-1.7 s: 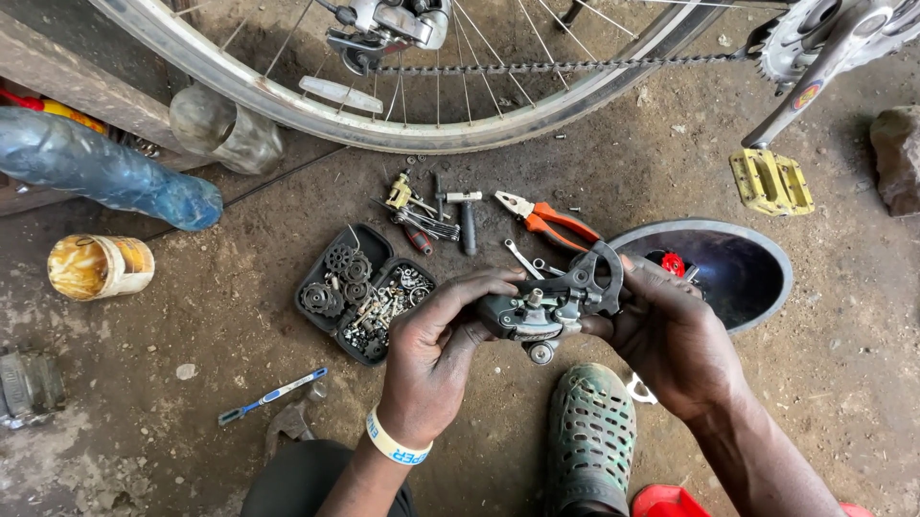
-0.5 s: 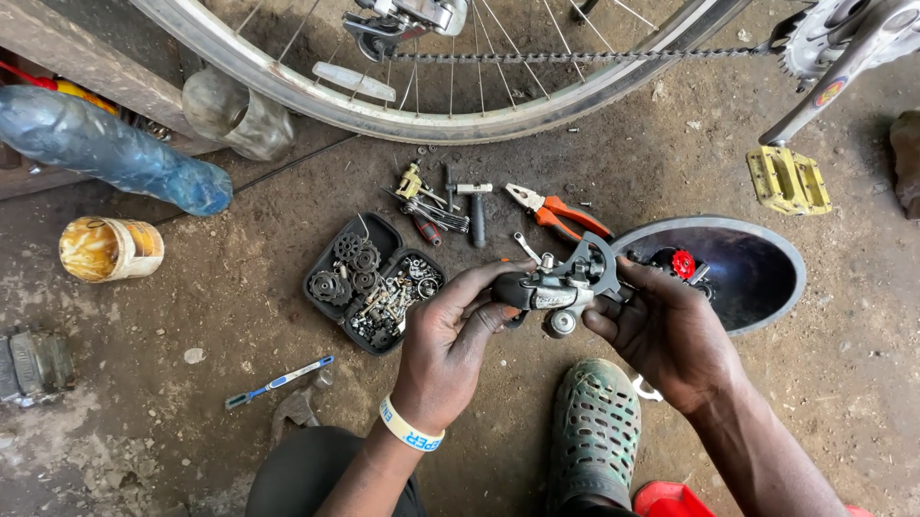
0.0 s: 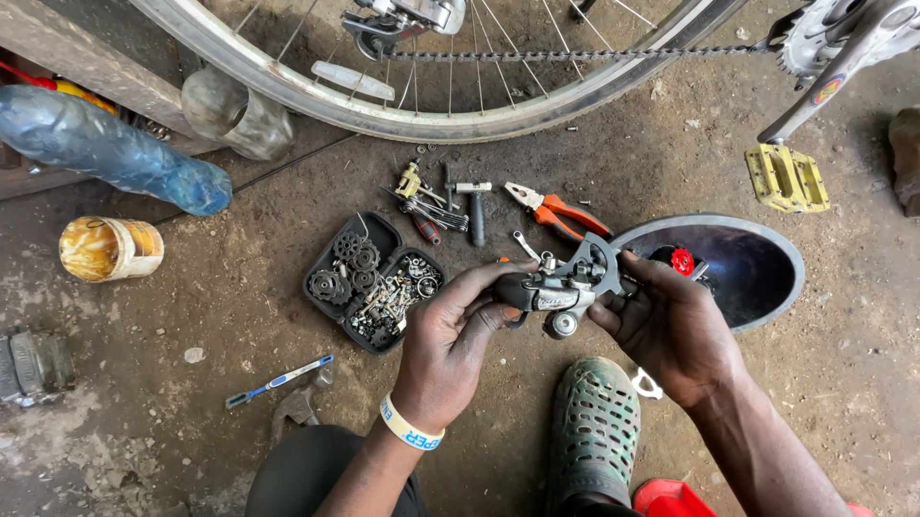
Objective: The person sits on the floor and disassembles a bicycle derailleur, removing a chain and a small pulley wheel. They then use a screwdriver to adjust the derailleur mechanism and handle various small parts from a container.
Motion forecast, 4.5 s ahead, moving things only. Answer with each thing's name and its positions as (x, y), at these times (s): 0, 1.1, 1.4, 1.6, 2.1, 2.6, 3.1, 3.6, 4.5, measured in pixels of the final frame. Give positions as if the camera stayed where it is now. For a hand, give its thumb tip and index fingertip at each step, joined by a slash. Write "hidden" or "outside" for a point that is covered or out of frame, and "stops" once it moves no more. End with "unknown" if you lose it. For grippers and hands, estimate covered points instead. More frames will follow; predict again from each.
black and silver rear derailleur: (558, 289) (554, 288) (559, 293) (563, 297) (591, 300) (626, 309) (484, 345) (459, 330) (592, 372)
open black case of small parts: (374, 284) (374, 284) (374, 284) (374, 284) (374, 284) (374, 284) (375, 286) (390, 288) (515, 334)
left hand: (514, 301)/(528, 267) (518, 297)/(534, 265) (519, 303)/(535, 272) (527, 306)/(545, 277) (557, 339)/(546, 341) (348, 263)/(320, 247) (353, 279)/(314, 260) (351, 276)/(337, 277) (464, 351)/(462, 335)
right hand: (628, 265)/(614, 260) (604, 266)/(594, 272) (597, 273)/(592, 277) (600, 275)/(587, 276) (628, 284)/(617, 271) (639, 263)/(627, 264) (447, 323)/(459, 313) (424, 311)/(438, 309) (553, 356)/(569, 352)

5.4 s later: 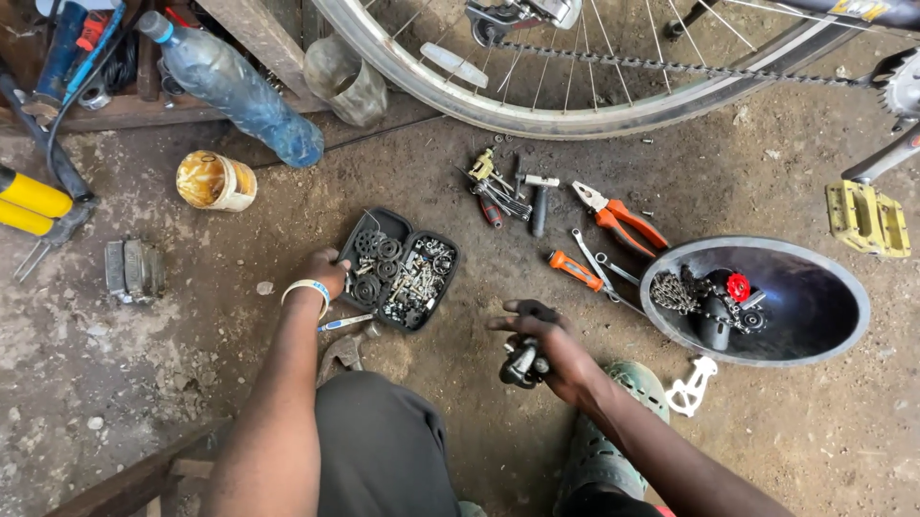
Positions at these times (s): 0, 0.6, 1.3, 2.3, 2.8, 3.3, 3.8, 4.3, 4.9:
black and silver rear derailleur: (526, 352) (564, 365) (843, 351) (675, 312) (586, 266) (555, 198) (546, 201) (555, 218) (593, 220)
orange-handled screwdriver: (589, 280) (589, 280) (573, 280) (562, 280) stops
left hand: (350, 260)/(338, 258) (527, 254)/(536, 219) (545, 281)/(559, 257) (662, 286)/(667, 290) (563, 229)/(561, 234) (570, 213)/(544, 171) (546, 238)/(550, 192) (548, 245)/(559, 217) (587, 254)/(594, 232)
right hand: (508, 321)/(504, 306) (556, 339)/(555, 325) (840, 305)/(850, 324) (742, 295)/(716, 293) (626, 257)/(624, 268) (549, 268)/(553, 244) (555, 281)/(545, 243) (689, 269)/(690, 252) (748, 299)/(760, 295)

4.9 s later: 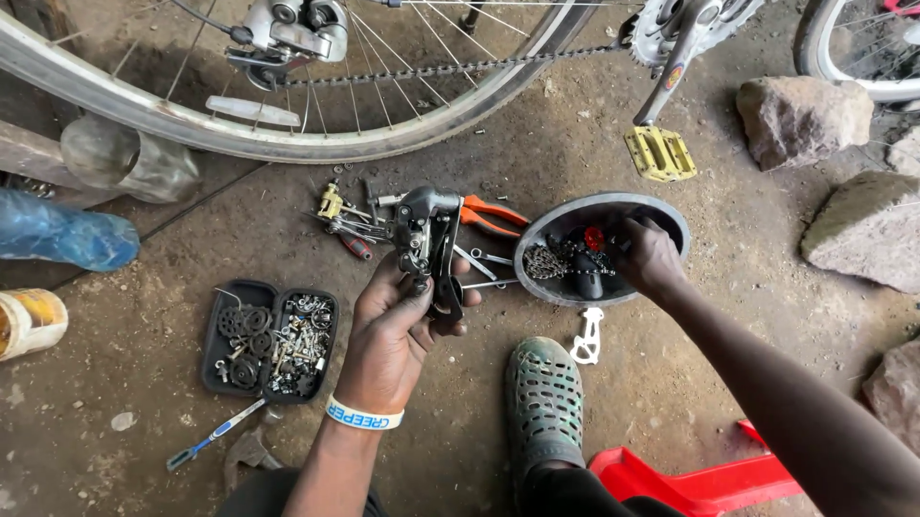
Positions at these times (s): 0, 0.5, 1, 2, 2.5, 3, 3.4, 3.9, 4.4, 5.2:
black and silver rear derailleur: (427, 244) (419, 246) (445, 257) (489, 274) (465, 264) (400, 236) (296, 233) (234, 253) (233, 230) (266, 232)
left hand: (432, 279)/(433, 254) (427, 277)/(425, 256) (457, 288)/(455, 262) (500, 306)/(498, 281) (477, 295)/(478, 264) (422, 277)/(413, 250) (334, 266)/(310, 233) (258, 283)/(240, 250) (256, 258)/(241, 240) (283, 267)/(276, 241)
right hand: (602, 247)/(610, 239) (625, 240)/(627, 231) (620, 251)/(623, 251) (616, 258)/(606, 246) (626, 250)/(639, 244) (636, 257)/(645, 247) (545, 229)/(551, 212) (313, 340)/(318, 352) (384, 343)/(384, 329) (377, 333)/(374, 324)

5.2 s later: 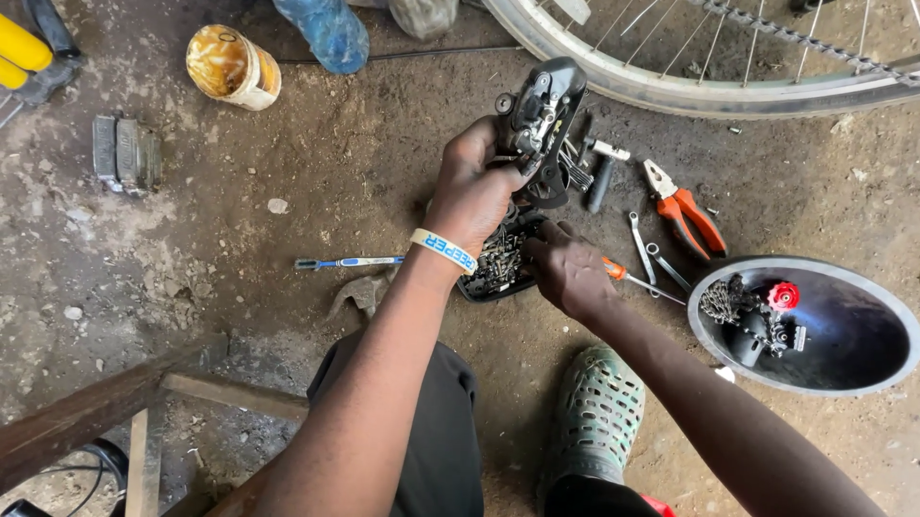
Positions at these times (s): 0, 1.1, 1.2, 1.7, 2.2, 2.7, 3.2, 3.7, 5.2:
right hand: (525, 269)/(527, 259) (538, 276)/(520, 261) (527, 283)/(511, 271) (517, 297)/(519, 277) (503, 309)/(512, 254) (506, 300)/(520, 247) (513, 297)/(527, 249) (511, 293)/(527, 242) (499, 319)/(526, 258)

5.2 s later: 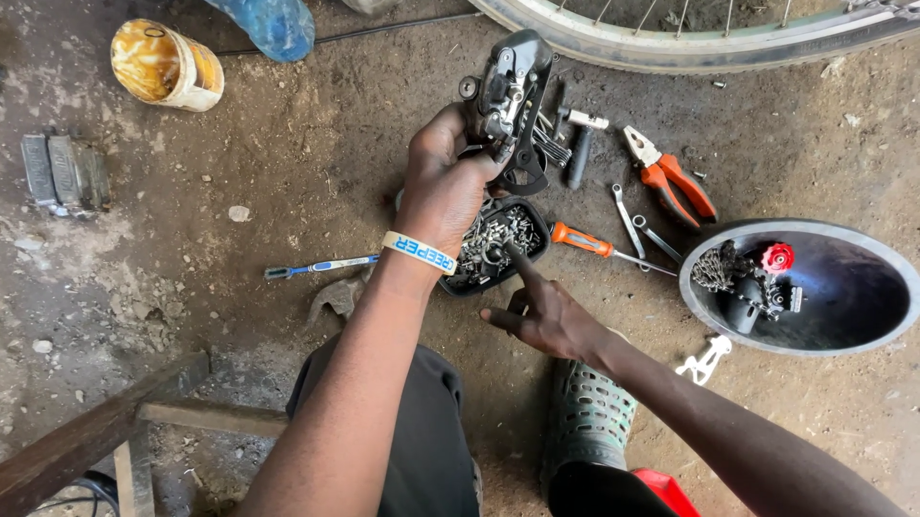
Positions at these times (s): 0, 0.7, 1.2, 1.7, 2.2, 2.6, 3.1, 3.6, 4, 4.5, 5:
right hand: (479, 317)/(504, 248) (482, 323)/(491, 266) (509, 290)/(533, 236) (492, 315)/(511, 260) (478, 321)/(481, 262) (516, 296)/(529, 236) (479, 320)/(483, 258) (470, 319)/(490, 253) (518, 290)/(525, 255) (481, 311)/(484, 252) (458, 318)/(461, 261)

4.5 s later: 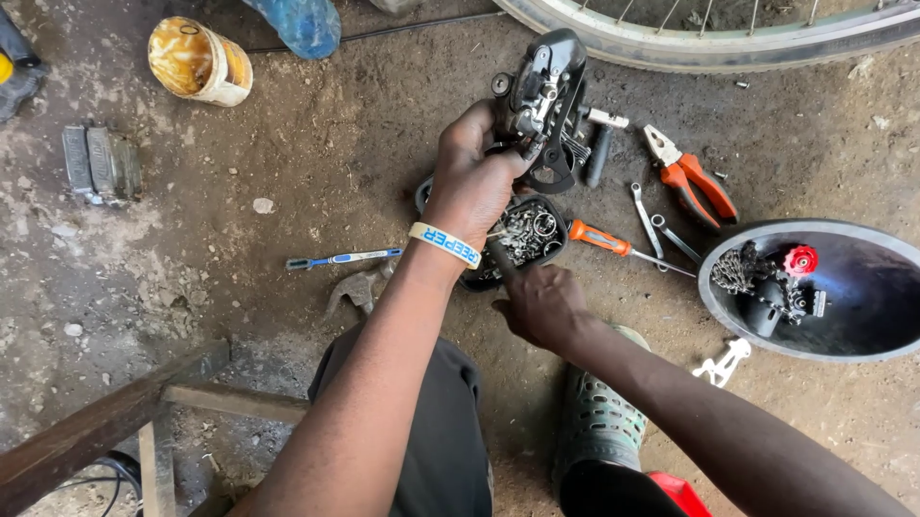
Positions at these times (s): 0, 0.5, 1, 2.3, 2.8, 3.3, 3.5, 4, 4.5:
black and silver rear derailleur: (545, 101) (546, 103) (546, 104) (543, 102) (542, 102) (539, 102) (544, 105) (520, 96) (460, 79)
left hand: (533, 143)/(542, 119) (536, 143)/(544, 121) (532, 142)/(540, 121) (526, 161)/(538, 118) (528, 160)/(539, 121) (527, 156)/(535, 122) (530, 159)/(538, 121) (515, 150)/(519, 108) (454, 144)/(461, 102)
right hand: (497, 308)/(501, 249) (475, 314)/(479, 257) (482, 324)/(482, 264) (499, 307)/(503, 249) (493, 306)/(493, 250) (491, 317)/(497, 252) (475, 320)/(480, 263) (487, 309)/(485, 249) (475, 250)/(472, 200)

